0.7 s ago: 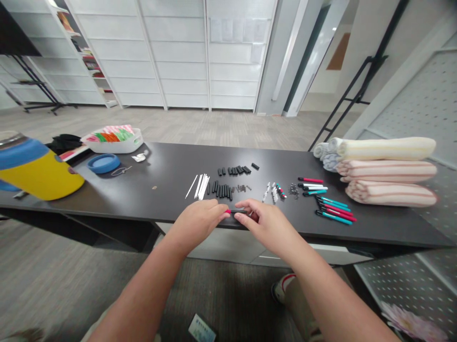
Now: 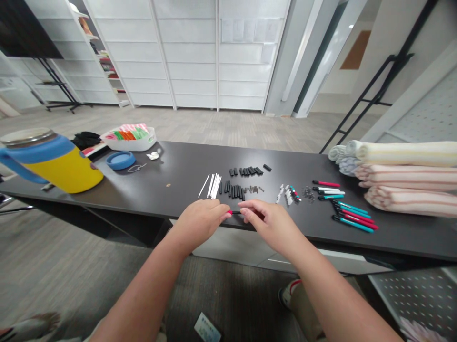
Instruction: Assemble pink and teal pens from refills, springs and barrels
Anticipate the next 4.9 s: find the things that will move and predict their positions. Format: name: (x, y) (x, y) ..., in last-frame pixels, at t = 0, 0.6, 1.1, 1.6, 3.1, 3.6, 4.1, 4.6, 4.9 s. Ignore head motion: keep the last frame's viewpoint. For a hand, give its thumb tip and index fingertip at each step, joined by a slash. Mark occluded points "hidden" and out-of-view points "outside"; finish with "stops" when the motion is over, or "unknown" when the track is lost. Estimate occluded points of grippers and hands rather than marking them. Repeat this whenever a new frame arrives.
pink pen barrel: (228, 212) (217, 204) (210, 197) (203, 190) (212, 186) (215, 186) (214, 187) stops
black pen grip tip: (238, 213) (241, 203) (248, 200) (254, 195) (225, 193) (243, 191) stops
white pen refill: hidden (226, 204) (228, 202) (219, 186) (224, 172) stops
left hand: (228, 216)/(226, 215) (216, 205)/(216, 207) (211, 207)/(223, 201) (200, 194)/(207, 190) (212, 187)/(217, 184) (216, 187)/(221, 186) (216, 187)/(220, 185) stops
right hand: (242, 212)/(237, 210) (246, 207)/(244, 205) (251, 201)/(248, 199) (253, 199)/(254, 197) (225, 193)/(223, 193) (260, 194)/(258, 193) (245, 203)/(243, 200) (244, 198)/(241, 197) (243, 196)/(240, 196)

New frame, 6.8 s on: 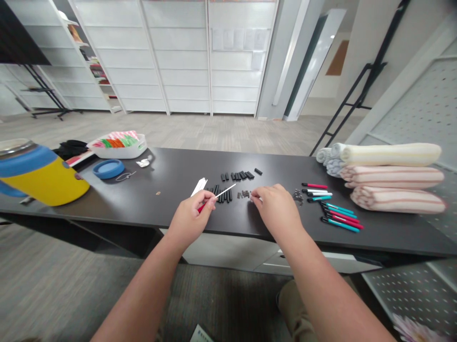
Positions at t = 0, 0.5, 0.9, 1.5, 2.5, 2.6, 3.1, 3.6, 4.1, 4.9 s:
pink pen barrel: (204, 205) (209, 210) (178, 201) (175, 191) (185, 205) (184, 205) (185, 201) (185, 202) (228, 197) (245, 201)
white pen refill: (225, 191) (229, 203) (223, 194) (204, 194) (202, 196) (202, 196) (199, 193) hidden hidden hidden
left hand: (215, 199)/(215, 203) (220, 207)/(223, 207) (192, 192)/(193, 193) (179, 194)/(182, 185) (188, 189)/(185, 185) (188, 189)/(185, 185) (185, 187)/(181, 185) (184, 186)/(180, 184) (222, 190)/(222, 191) (237, 212)/(240, 208)
right hand: (254, 196)/(254, 200) (239, 205)/(235, 200) (234, 203)/(232, 205) (207, 205)/(206, 204) (199, 207)/(200, 212) (199, 207)/(200, 210) (199, 205)/(198, 207) (204, 207)/(194, 202) (227, 202)/(225, 197) (246, 195)/(244, 195)

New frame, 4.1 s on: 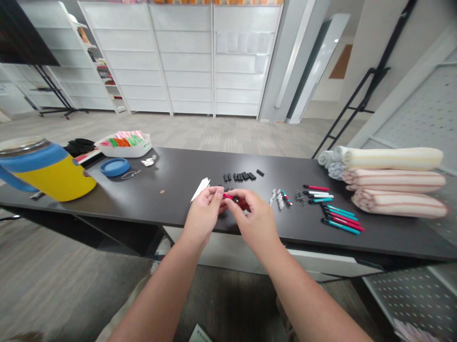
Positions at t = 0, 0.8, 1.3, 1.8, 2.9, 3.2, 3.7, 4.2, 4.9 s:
pink pen barrel: (231, 197) (247, 201) (279, 189) (325, 194) (295, 210) (289, 210) (299, 210) (255, 212) (192, 191)
left hand: (225, 190)/(225, 191) (239, 211)/(242, 207) (245, 211)/(246, 203) (248, 202)/(248, 205) (267, 216)/(264, 213) (267, 212)/(263, 212) (267, 207)/(265, 209) (254, 204)/(254, 207) (183, 195)/(181, 193)
right hand: (229, 201)/(228, 196) (248, 195)/(246, 195) (290, 177)/(286, 182) (317, 192)/(308, 194) (291, 212)/(294, 214) (285, 212)/(286, 213) (292, 210)/(297, 212) (262, 222)/(253, 216) (217, 223)/(215, 212)

